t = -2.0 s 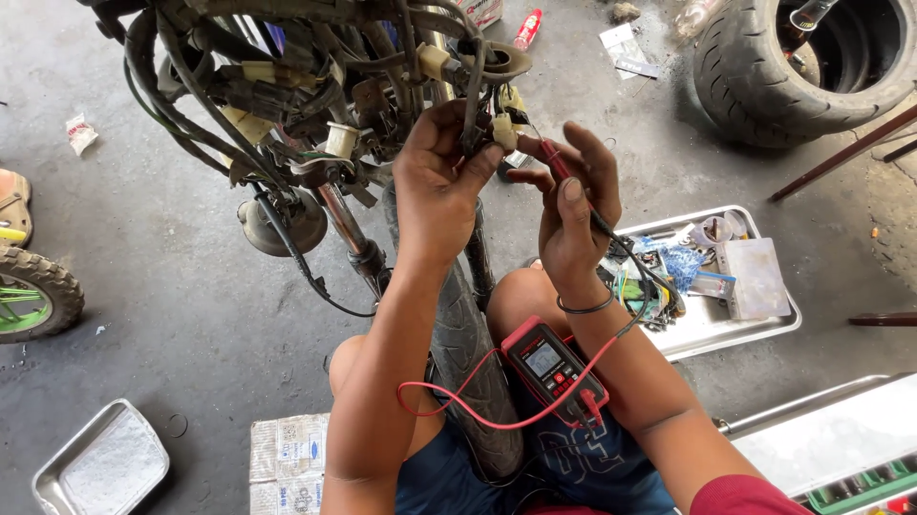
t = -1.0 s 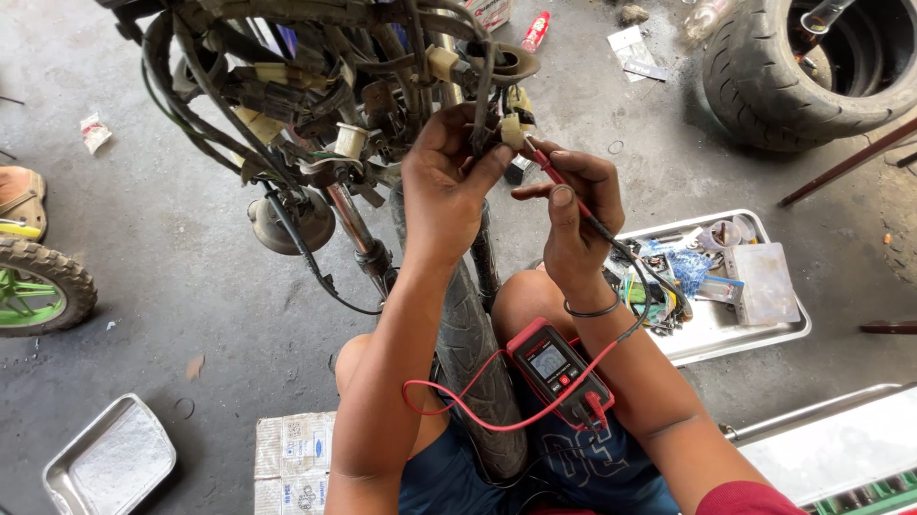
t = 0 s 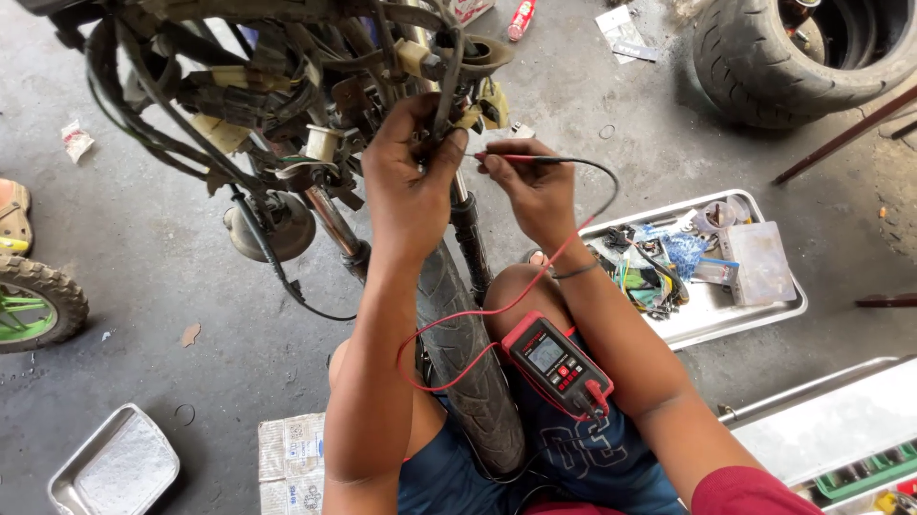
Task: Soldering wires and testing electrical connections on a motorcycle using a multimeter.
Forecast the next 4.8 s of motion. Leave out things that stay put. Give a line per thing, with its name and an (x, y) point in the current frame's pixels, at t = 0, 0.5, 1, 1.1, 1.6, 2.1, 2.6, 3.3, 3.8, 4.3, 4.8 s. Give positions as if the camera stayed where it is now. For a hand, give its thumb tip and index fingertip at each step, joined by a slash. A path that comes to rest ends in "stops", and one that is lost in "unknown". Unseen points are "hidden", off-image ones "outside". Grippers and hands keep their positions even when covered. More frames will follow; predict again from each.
red multimeter test probe: (516, 157) (509, 158) (496, 167) (493, 167) (490, 171) (490, 174) (496, 176) (490, 177) (495, 168) (489, 163) (489, 163)
left hand: (461, 131)/(454, 109) (461, 135)/(453, 116) (464, 137)/(454, 118) (461, 137)/(452, 122) (461, 139)/(454, 119) (459, 139)/(452, 120) (465, 137)/(455, 118) (462, 136)/(455, 114) (450, 136)/(444, 117) (443, 133)/(438, 122) (442, 135)/(439, 121)
right hand: (487, 163)/(489, 149) (474, 160)/(475, 147) (460, 169)/(462, 157) (458, 166)/(461, 158) (457, 167)/(458, 160) (455, 169)/(456, 164) (466, 165)/(465, 158) (459, 166)/(461, 159) (471, 157)/(468, 145) (464, 152)/(463, 139) (464, 150)/(461, 139)

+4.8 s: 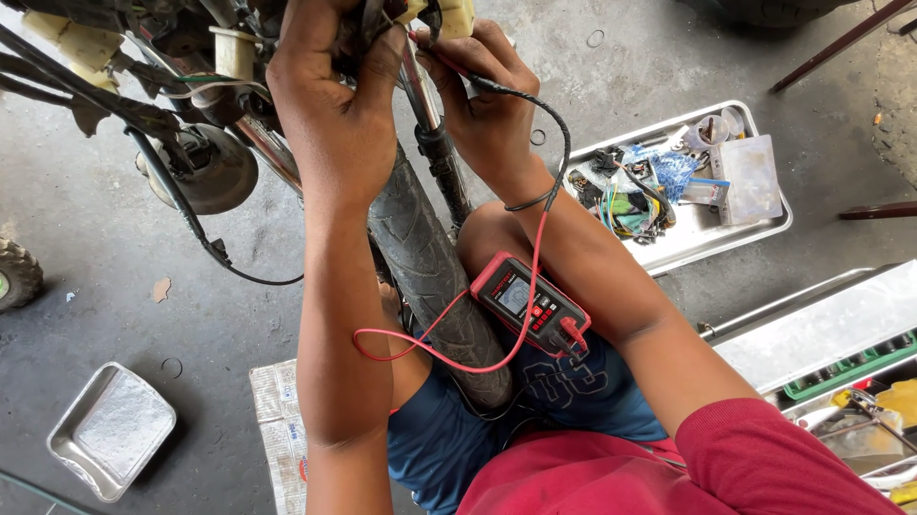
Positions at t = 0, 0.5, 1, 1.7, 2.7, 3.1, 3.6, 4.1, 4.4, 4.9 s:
red multimeter test probe: (457, 69) (459, 69) (459, 67) (463, 69) (473, 75) (471, 79) (471, 80) (478, 61) (546, 49) (538, 40)
wiring harness connector with cable: (387, 14) (391, 13) (395, 14) (400, 8) (414, 46) (414, 46) (414, 46) (414, 46) outside (409, 18)
left hand: (391, 27)/(385, 5) (396, 26)/(390, 5) (402, 23)/outside (409, 21)/outside (404, 214)/(381, 167) (314, 309)/(297, 280) (335, 280)/(323, 267) (439, 27)/outside outside (437, 8)/outside
right hand: (425, 51)/(420, 37) (423, 51)/(419, 33) (424, 49)/(420, 32) (432, 50)/(429, 35) (436, 55)/(431, 44) (436, 62)/(434, 48) (433, 63)/(431, 49) (449, 38)/(435, 29) (515, 36)/(527, 15) (507, 32)/(502, 7)

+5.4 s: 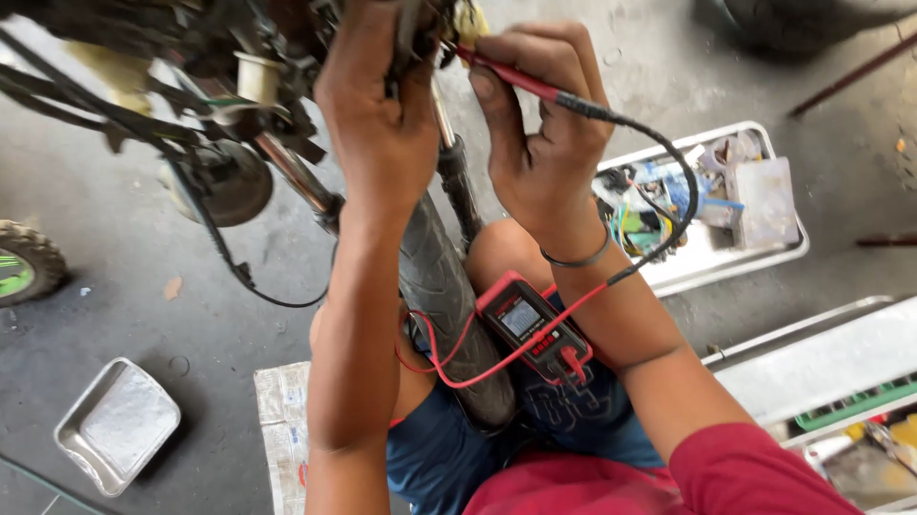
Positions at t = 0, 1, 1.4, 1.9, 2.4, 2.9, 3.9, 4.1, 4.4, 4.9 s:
red multimeter test probe: (526, 82) (544, 102) (541, 92) (532, 89) (535, 85) (533, 84) (547, 50) (546, 48) (547, 50) (535, 47)
wiring harness connector with cable: (423, 40) (418, 42) (416, 34) (417, 36) hidden hidden (454, 23) (453, 22) (458, 29) (445, 36)
left hand: (417, 47)/(427, 11) (420, 40)/(420, 12) (442, 39)/(434, 15) (442, 41)/(435, 4) (428, 51)/(430, 55) (432, 48)/(428, 57) outside (161, 180)/(151, 191) (407, 216)/(365, 185) (336, 153)/(249, 129)
right hand: (486, 69)/(484, 45) (513, 91)/(513, 63) (505, 82)/(506, 59) (498, 74)/(495, 54) (490, 74)/(496, 63) (486, 80)/(494, 68) (514, 45)/(510, 24) (521, 39)/(517, 18) (508, 35)/(508, 16) (505, 30)/(509, 11)

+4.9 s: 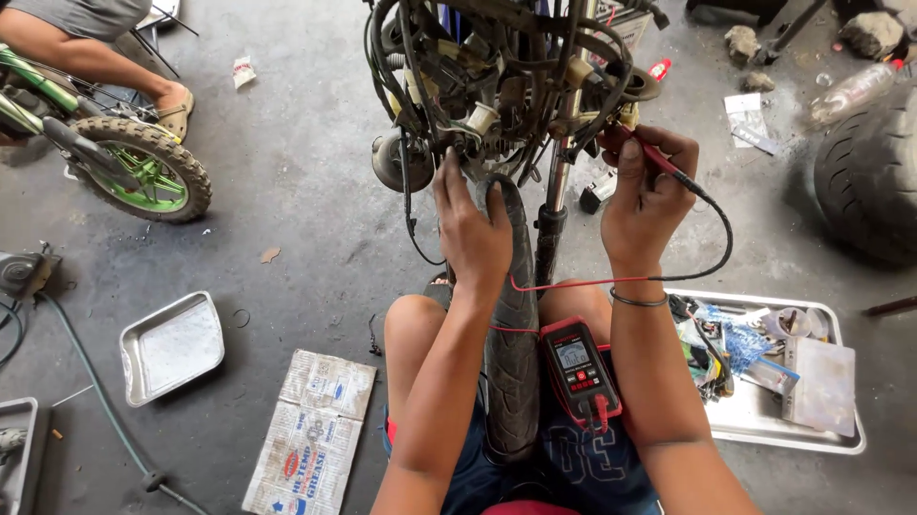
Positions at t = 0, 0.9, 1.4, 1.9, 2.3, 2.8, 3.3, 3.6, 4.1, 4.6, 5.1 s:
wiring harness connector with cable: (592, 137) (597, 127) (608, 126) hidden hidden hidden hidden (597, 134) (608, 129) (599, 130) (597, 136)
left hand: (489, 183)/(446, 149) (499, 199)/(511, 178) (510, 208)/(508, 185) (505, 196)/(509, 177) (505, 195)/(507, 179) (505, 195)/(508, 177) (505, 196)/(508, 176) (503, 193)/(504, 174) (498, 205)/(491, 200) (585, 160)/(580, 123) (581, 146)/(593, 119)
right hand: (641, 142)/(646, 133) (637, 143)/(642, 134) (638, 148)/(638, 137) (635, 149)/(622, 176) (632, 149)/(626, 153) (630, 151)/(626, 146) (629, 151)/(632, 146) (631, 151)/(628, 138) (639, 148)/(639, 136) stops

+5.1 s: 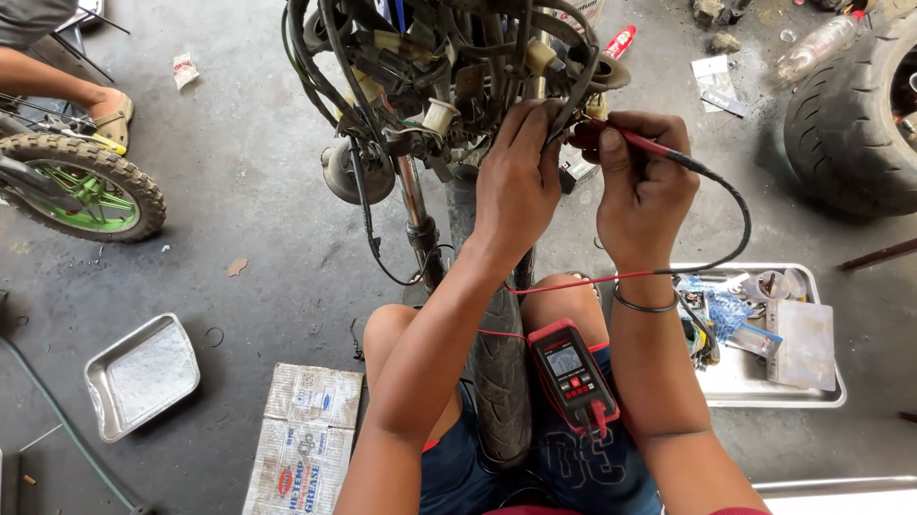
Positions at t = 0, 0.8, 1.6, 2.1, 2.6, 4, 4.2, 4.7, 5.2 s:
red multimeter test probe: (645, 143) (635, 156) (643, 169) (635, 172) stops
wiring harness connector with cable: (566, 126) (562, 117) (558, 120) (546, 129) hidden hidden hidden hidden hidden
left hand: (549, 138)/(559, 107) (556, 125)/(562, 99) (560, 133)/(565, 104) (555, 135)/(550, 134) (561, 135)/(561, 131) (559, 135)/(556, 144) (560, 134)/(550, 150) (557, 133)/(550, 148) (559, 135)/(559, 137)
right hand: (613, 129)/(611, 123) (610, 143)/(610, 131) (614, 158)/(618, 144) (610, 157)/(606, 149) (606, 161)/(608, 148) (599, 165)/(601, 154) stops

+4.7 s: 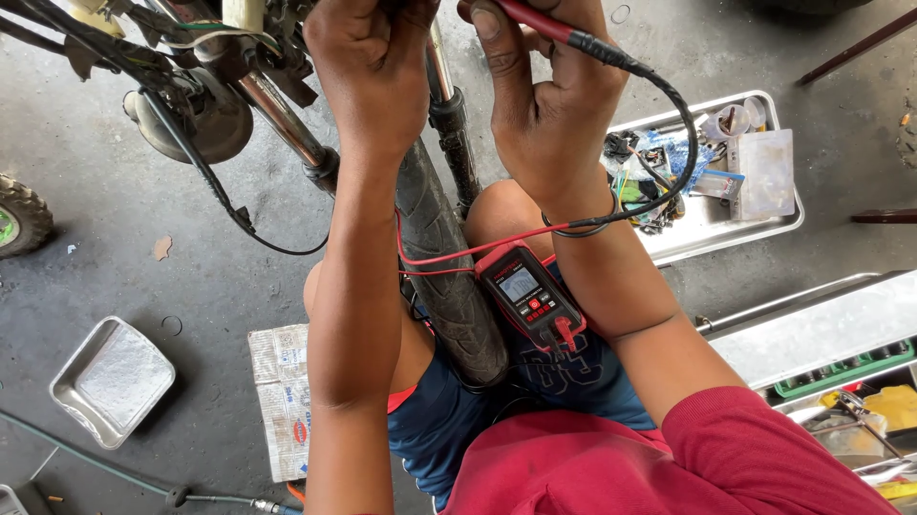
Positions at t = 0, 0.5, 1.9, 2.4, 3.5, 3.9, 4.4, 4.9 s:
red multimeter test probe: (545, 24) (544, 23) (566, 45) (555, 35) (593, 17) (588, 3) outside (578, 14)
left hand: outside/(428, 7) outside outside outside outside outside outside outside
right hand: (490, 13)/outside (491, 13)/outside (525, 30)/(528, 5) (511, 22)/outside (558, 8)/outside outside outside outside

